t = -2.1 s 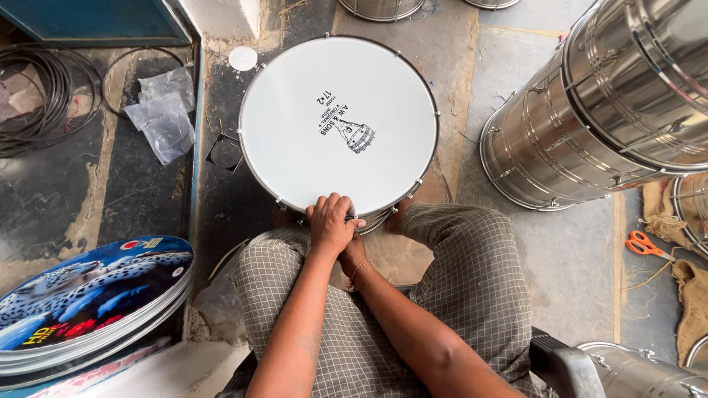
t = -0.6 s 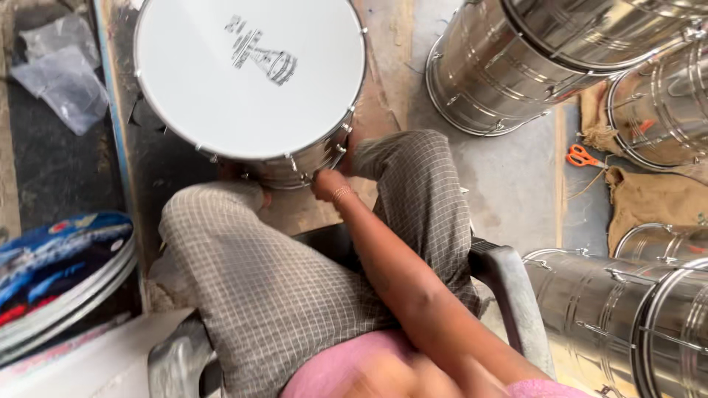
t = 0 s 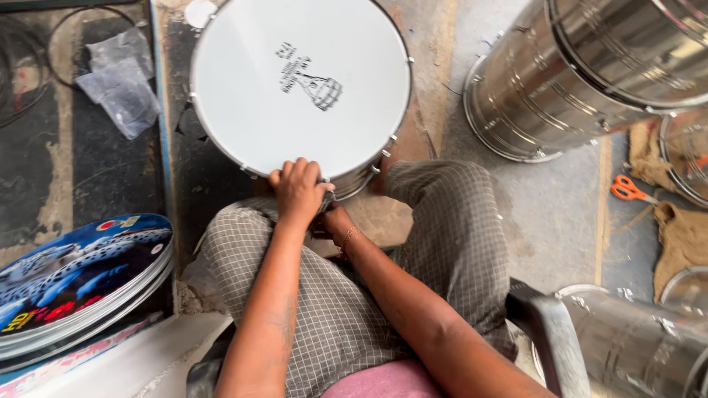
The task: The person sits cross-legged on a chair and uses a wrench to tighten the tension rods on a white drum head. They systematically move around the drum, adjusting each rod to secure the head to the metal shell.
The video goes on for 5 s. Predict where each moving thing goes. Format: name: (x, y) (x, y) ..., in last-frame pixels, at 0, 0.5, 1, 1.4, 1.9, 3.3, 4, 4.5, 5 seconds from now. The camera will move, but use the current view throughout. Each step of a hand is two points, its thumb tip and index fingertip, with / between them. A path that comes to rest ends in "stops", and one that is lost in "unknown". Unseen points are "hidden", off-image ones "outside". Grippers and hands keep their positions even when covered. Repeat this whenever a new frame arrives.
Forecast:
small steel wrench: (324, 210) (334, 209) (344, 207) hidden hidden hidden (328, 211) (335, 212) (342, 214)
left hand: (332, 187)/(316, 179) (340, 184)/(322, 174) (340, 183)/(324, 173) (341, 185)/(324, 176) (341, 183)/(323, 172) outside (342, 188)/(323, 178) stops
right hand: (314, 213)/(311, 210) (351, 204)/(351, 203) (337, 220)/(340, 220) (314, 199)/(314, 196) (368, 194)/(369, 194) (357, 204)/(362, 196) (322, 218)/(320, 216) (362, 213)/(354, 210) (340, 221)/(339, 222)

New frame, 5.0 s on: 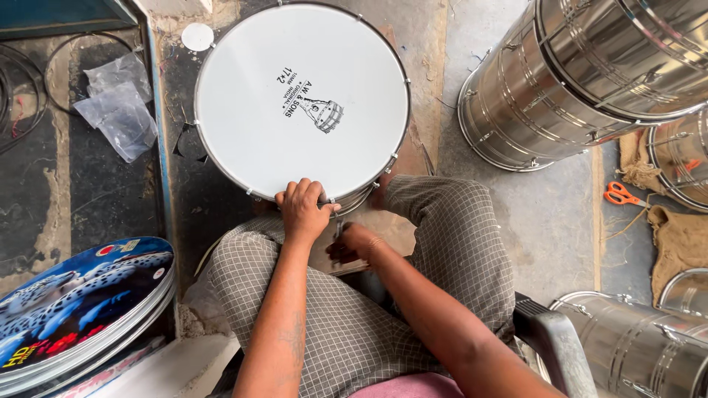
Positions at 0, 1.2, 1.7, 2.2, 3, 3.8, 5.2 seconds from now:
steel drum with white head: (302, 105) (302, 105) (302, 105) (313, 109) (306, 112) (285, 104) (293, 145)
small steel wrench: (326, 202) (329, 202) (290, 181) (222, 164) (333, 208) (326, 177) (156, 151)
small steel wrench: (337, 230) hidden (373, 194) (397, 167) (386, 188) (328, 190) (158, 154)
left hand: (340, 206)/(320, 201) (341, 206)/(322, 198) (305, 179)/(290, 169) (239, 164)/(231, 172) (342, 212)/(328, 194) (324, 175)/(327, 178) (173, 147)/(171, 158)
right hand: (336, 237)/(334, 238) (315, 216)/(315, 213) (366, 206)/(369, 209) (382, 169)/(388, 167) (383, 192)/(380, 187) (329, 200)/(341, 186) (457, 243)/(470, 239)

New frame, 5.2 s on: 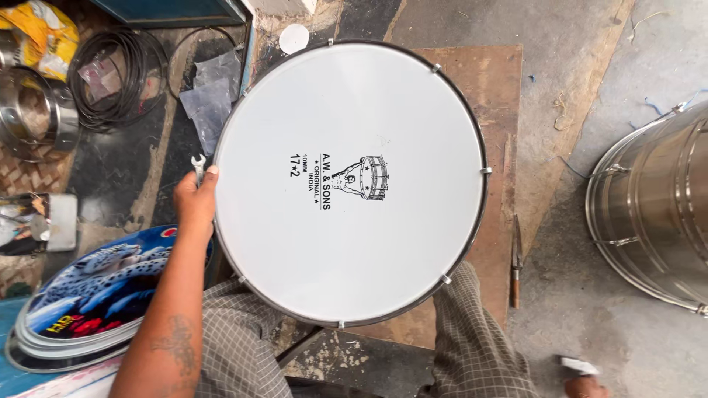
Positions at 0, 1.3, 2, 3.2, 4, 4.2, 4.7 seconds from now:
steel drum with white head: (350, 182) (355, 176) (353, 182) (345, 156) (343, 150) stops
small steel wrench: (199, 170) (274, 77) (267, 80) (218, 149) (213, 147) (227, 152) (234, 168)
small steel wrench: (200, 174) (273, 80) (267, 82) (219, 151) (214, 149) (228, 155) (235, 170)
small metal hammer: (579, 369) (579, 369) (579, 369) (579, 369) (631, 345) outside (480, 287)
left hand: (215, 169)/(215, 176) (279, 83)/(271, 92) (275, 85)/(269, 95) (232, 156)/(226, 160) (227, 153)/(217, 160) (237, 160)/(230, 165) (238, 176)/(234, 179)
right hand: (543, 356)/(568, 357) (407, 282)/(375, 256) (423, 278)/(378, 253) (568, 351)/(596, 338) (622, 344)/(625, 335) outside (476, 277)/(471, 270)

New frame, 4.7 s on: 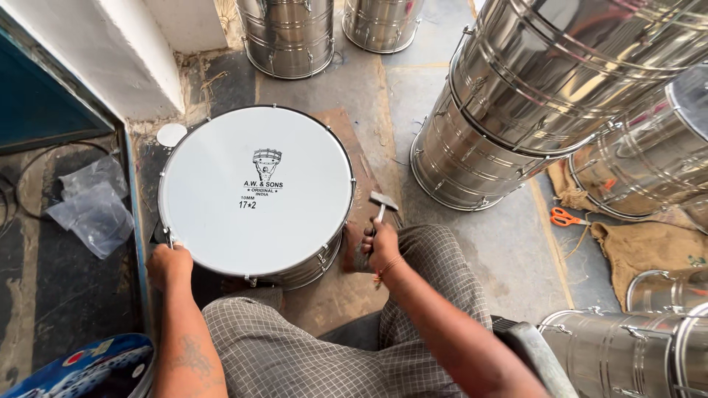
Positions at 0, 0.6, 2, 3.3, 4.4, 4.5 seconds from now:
small steel wrench: (169, 238) (168, 237) (167, 248) (164, 217) (302, 250) (322, 247)
small steel wrench: (170, 240) (169, 239) (169, 250) (165, 219) (341, 226) (348, 248)
small metal hammer: (379, 216) (386, 224) (447, 195) hidden hidden hidden
left hand: (177, 241)/(170, 249) (179, 242)/(175, 251) (186, 246)/(178, 253) (175, 226)/(163, 227) (311, 242)/(301, 237) (331, 248)/(320, 240)
right hand: (375, 219)/(371, 219) (382, 229)/(378, 226) (439, 187)/(447, 196) (351, 187)/(355, 186) (341, 241)/(341, 224) (341, 255)/(346, 241)

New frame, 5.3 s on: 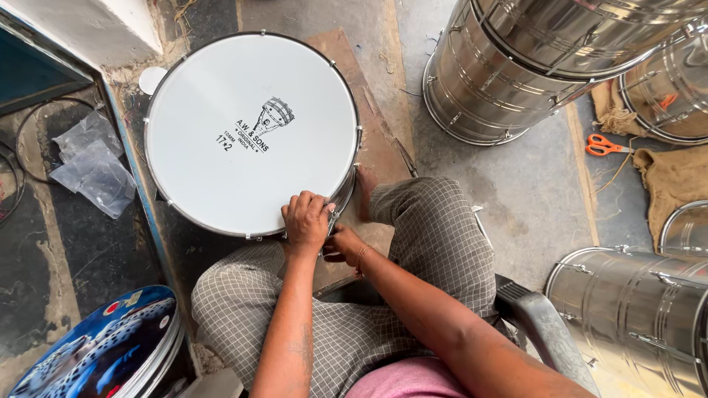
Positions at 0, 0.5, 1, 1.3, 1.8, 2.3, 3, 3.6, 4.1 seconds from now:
small steel wrench: (330, 234) (341, 223) (352, 211) hidden hidden hidden (343, 231) hidden hidden
right hand: (324, 240)/(323, 234) (327, 234)/(328, 231) (354, 231)/(362, 234) (318, 233)/(316, 231) (356, 206)/(357, 200) (318, 224)/(319, 222) (341, 240)/(340, 242) (355, 215)/(356, 207) (319, 232)/(318, 234)

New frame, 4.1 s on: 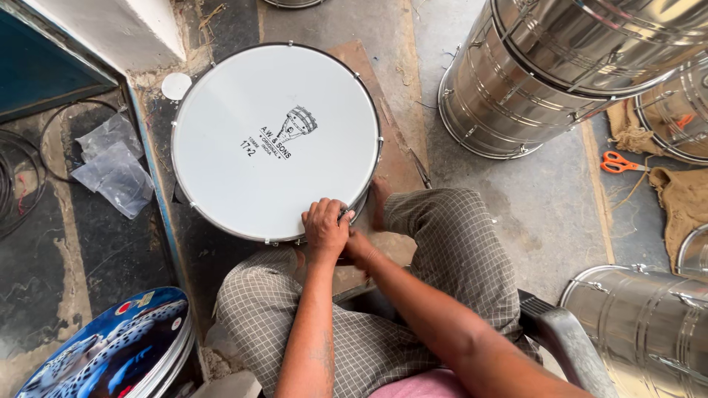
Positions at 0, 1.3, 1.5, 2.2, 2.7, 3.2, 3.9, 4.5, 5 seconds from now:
small steel wrench: (344, 212) hidden hidden (326, 206) (361, 201) (355, 205) (353, 209) (333, 257) (309, 289)
small steel wrench: hidden (391, 177) (386, 111) (379, 213) (379, 220) (387, 212) (421, 158) (337, 264) (312, 290)
small metal hammer: (496, 221) (496, 221) (496, 221) (496, 221) (496, 221) (496, 221) (496, 221) (496, 221) (480, 227)
left hand: (352, 215)/(343, 210) (220, 206)/(210, 209) (266, 224)/(265, 226) (333, 201)/(327, 196) (368, 201)/(356, 197) (354, 213)/(351, 198) (360, 209)/(352, 196) (340, 258)/(348, 256) (317, 290)/(319, 288)
right hand: (334, 239)/(332, 242) (376, 175)/(379, 173) (379, 118)/(383, 117) (380, 211)/(378, 205) (375, 226)/(374, 221) (383, 210)/(382, 205) (418, 155)/(410, 150) (489, 175)/(491, 169) (471, 242)/(486, 236)

